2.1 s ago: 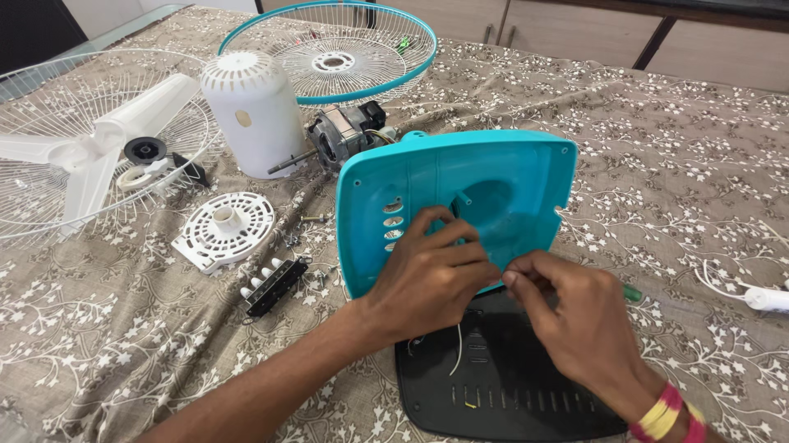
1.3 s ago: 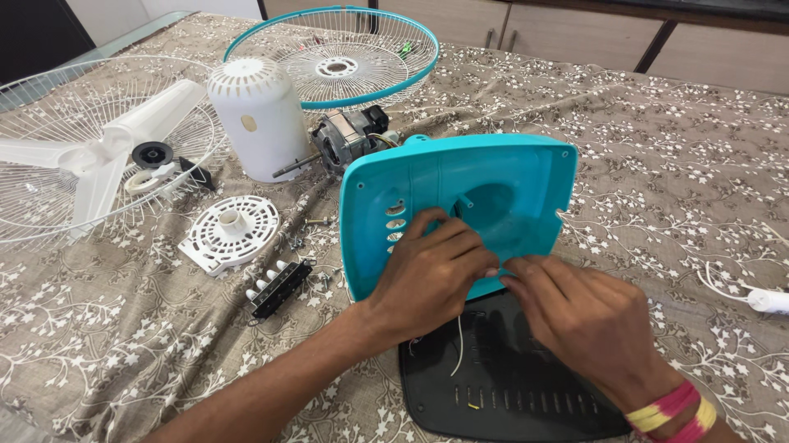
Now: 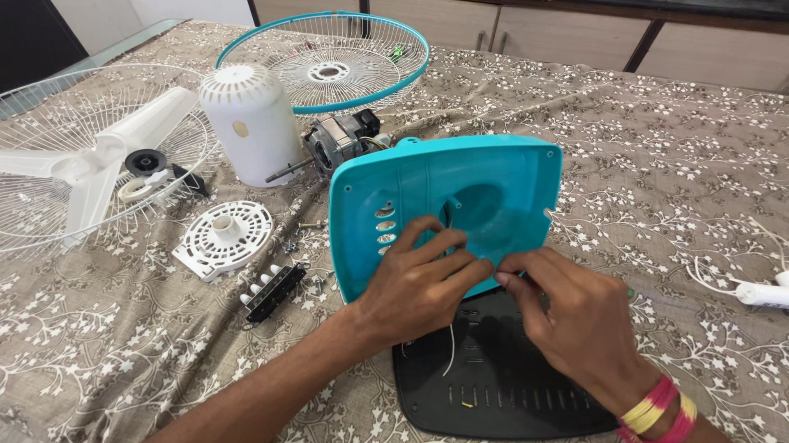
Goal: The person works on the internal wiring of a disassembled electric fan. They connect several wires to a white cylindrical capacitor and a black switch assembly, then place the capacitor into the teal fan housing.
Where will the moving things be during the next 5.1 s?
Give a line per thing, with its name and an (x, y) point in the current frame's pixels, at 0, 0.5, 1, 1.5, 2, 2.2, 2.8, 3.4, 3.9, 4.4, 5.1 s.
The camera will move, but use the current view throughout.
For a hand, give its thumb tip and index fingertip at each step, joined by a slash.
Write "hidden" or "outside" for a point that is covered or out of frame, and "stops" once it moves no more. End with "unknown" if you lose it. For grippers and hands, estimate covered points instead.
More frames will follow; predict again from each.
bundle of colored fan wires: (451, 337) (453, 337) (452, 323) (456, 325) (454, 320) (452, 316) (465, 299) (459, 281) (444, 305) (461, 286) (457, 280)
left hand: (467, 276)/(485, 267) (473, 268)/(478, 268) (481, 256)/(474, 252) (485, 260)/(478, 258) (479, 253)/(479, 247) (481, 251)/(477, 249) (482, 257)/(482, 256) (475, 248)/(480, 250) (479, 250)/(485, 249) (475, 249)/(479, 242) (478, 247)/(476, 235)
right hand: (506, 279)/(512, 274) (511, 268)/(507, 289) (477, 401)/(483, 383) (487, 420)/(487, 409) outside (462, 420)/(468, 410) (466, 368)/(464, 358) (516, 266)/(505, 269) (487, 302)/(481, 299) (455, 365)/(447, 346) (505, 307)/(502, 308)

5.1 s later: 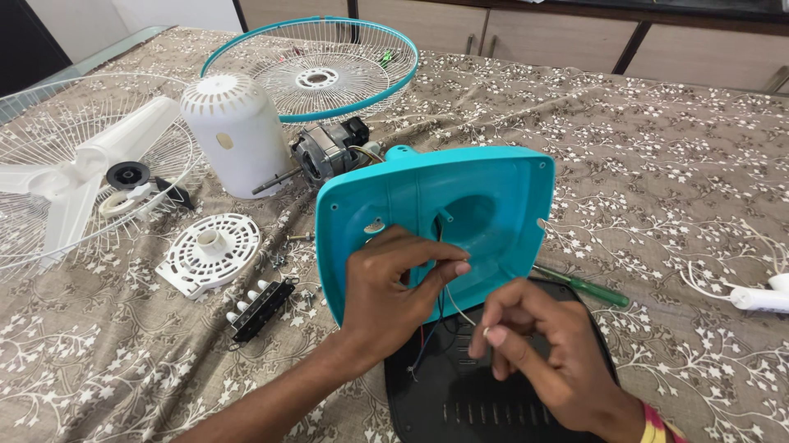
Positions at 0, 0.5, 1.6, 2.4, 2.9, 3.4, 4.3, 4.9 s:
white cylindrical capacitor: (756, 299) (756, 299) hidden (635, 372) (535, 378) (533, 373) (543, 391) (508, 437)
bundle of colored fan wires: (445, 302) (491, 298) (491, 321) (492, 334) (487, 345) (483, 344) (490, 342) (491, 343)
left hand: (466, 267)/(463, 254) (472, 285)/(487, 277) (486, 278)/(488, 264) (499, 286)/(504, 287) (504, 301)/(508, 286) (507, 303)/(508, 290) (505, 306)/(506, 298) (503, 318)/(502, 316)
right hand: (496, 328)/(493, 328) (557, 333)/(547, 342) (715, 298)/(718, 287) (599, 286)/(584, 287) (528, 311)/(518, 306) (524, 300)/(521, 299) (517, 309)/(515, 305) (538, 313)/(522, 302)

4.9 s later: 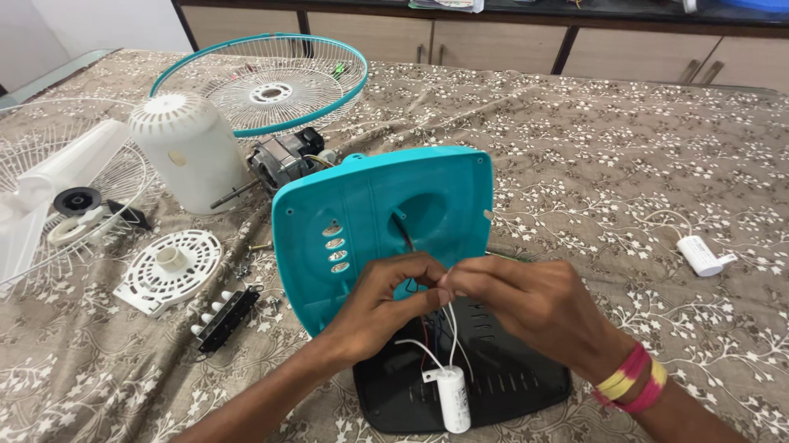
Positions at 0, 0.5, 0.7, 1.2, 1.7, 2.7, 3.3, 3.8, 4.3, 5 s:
white cylindrical capacitor: (452, 399) (441, 396) (436, 404) (435, 405) (418, 394) (405, 369) (406, 372) (409, 373) (404, 368) (411, 367)
bundle of colored fan wires: (438, 320) (434, 321) (434, 321) (431, 325) (432, 297) (429, 320) (431, 324) (439, 323) (431, 317) (439, 319)
left hand: (447, 297)/(448, 296) (448, 295)/(448, 296) (451, 301)/(447, 304) (454, 306)/(446, 309) (456, 315)/(442, 303) (434, 311)/(433, 304) (430, 305)/(429, 301) (426, 313)/(430, 304) (433, 306)/(425, 301) (431, 304)/(431, 299)
right hand: (477, 288)/(460, 279) (462, 296)/(460, 284) (475, 307)/(461, 291) (476, 302)/(459, 286) (460, 302)/(464, 287) (465, 310)/(460, 289) (453, 321)/(454, 306) (459, 297)/(457, 315) (459, 315)/(452, 291) (461, 294)/(456, 312)

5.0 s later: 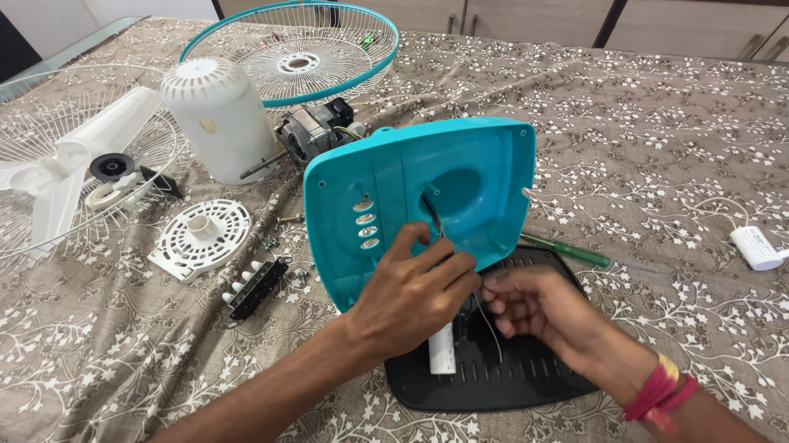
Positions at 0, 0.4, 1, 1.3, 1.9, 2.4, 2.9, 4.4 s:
white cylindrical capacitor: (441, 348) (442, 344) (442, 344) (444, 343) (443, 344) (444, 343) (445, 342) (440, 372)
bundle of colored fan wires: (472, 302) (469, 299) (471, 299) (468, 297) (467, 298) (474, 299) (470, 297) (465, 279)
left hand: (466, 286)/(467, 281) (468, 283)/(465, 281) (464, 286)/(464, 281) (470, 284)/(465, 280) (471, 277)/(464, 281) (467, 288)/(470, 280) (471, 275)/(467, 280) (463, 253)/(455, 247)
right hand: (495, 278)/(488, 296) (501, 291)/(501, 265) (494, 292)/(490, 293) (500, 275)/(495, 294) (496, 287)/(493, 274) (496, 281)/(490, 296) (496, 291)/(496, 272) (517, 344)/(503, 334)

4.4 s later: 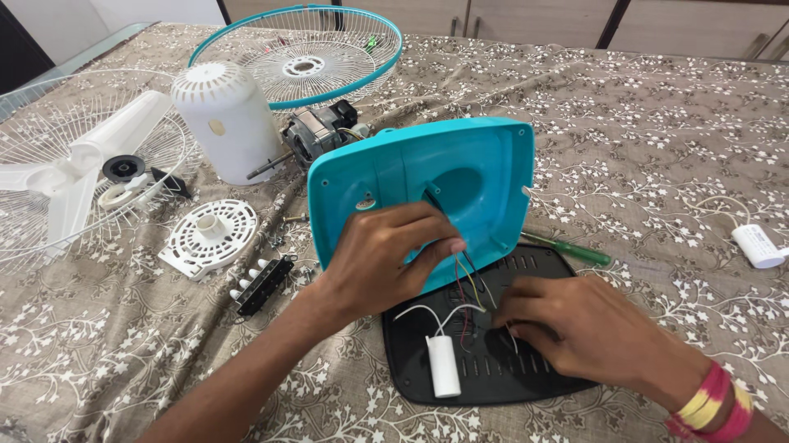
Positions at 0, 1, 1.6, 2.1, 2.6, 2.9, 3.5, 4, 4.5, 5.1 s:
white cylindrical capacitor: (443, 365) (448, 370) (448, 345) (443, 341) hidden hidden hidden (451, 312) (451, 317) (449, 323)
bundle of colored fan wires: (467, 273) (464, 256) (496, 246) (496, 277) (492, 281) (489, 282) (492, 287) (493, 276) (495, 277) (494, 286)
left hand: (464, 247)/(456, 241) (397, 331)/(424, 331) (487, 312)/(501, 303) (493, 288)/(484, 278) (491, 277)/(495, 271) (485, 271)/(489, 271) (492, 274)/(495, 283) (471, 264)/(478, 261) (486, 264)/(495, 267) (487, 275)/(493, 276)
right hand: (519, 338)/(505, 328) (527, 322)/(533, 319) (550, 267)/(544, 273) (547, 270)/(539, 255) (518, 278)/(513, 269) (510, 285)/(507, 281) (526, 283)/(516, 282) (518, 280)/(510, 282) (513, 281)/(502, 281) (513, 284)/(496, 288)

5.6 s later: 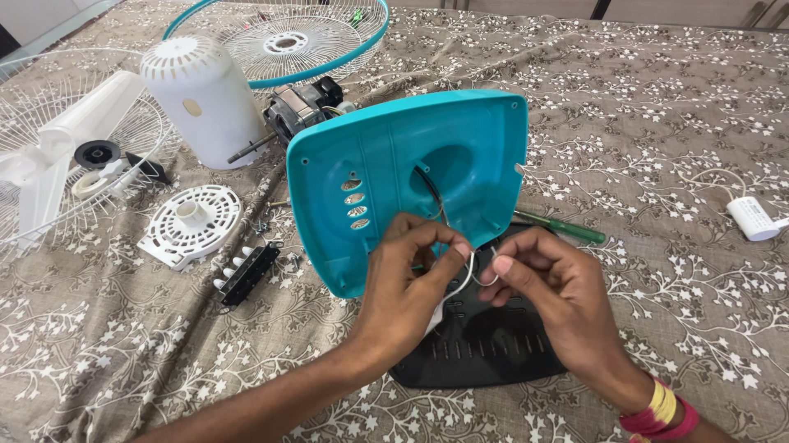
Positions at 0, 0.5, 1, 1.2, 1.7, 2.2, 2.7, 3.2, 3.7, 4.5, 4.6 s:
white cylindrical capacitor: (434, 316) (446, 299) (448, 303) (450, 307) (451, 309) (453, 309) (452, 309) (441, 321) (431, 331) (415, 347) (413, 347)
bundle of colored fan wires: (478, 266) (442, 207) (453, 209) (453, 210) (452, 210) (449, 207) (446, 206) (446, 215) (446, 216) (453, 228) (453, 228)
left hand: (464, 245)/(461, 247) (452, 226)/(452, 232) (470, 245)/(477, 242) (477, 255)/(481, 247) (482, 256)/(486, 247) (486, 261)/(485, 250) (481, 263)/(475, 264) (491, 281)/(492, 280) (494, 289)/(489, 276) (461, 277)/(466, 270) (463, 275)/(467, 269)
right hand: (504, 261)/(496, 265) (479, 310)/(481, 304) (495, 276)/(490, 277) (499, 267)/(487, 266) (501, 265)/(486, 266) (502, 264)/(487, 266) (497, 269)/(488, 259) (533, 284)/(511, 262) (509, 284)/(513, 271) (509, 275)/(499, 264) (512, 274)/(507, 253)

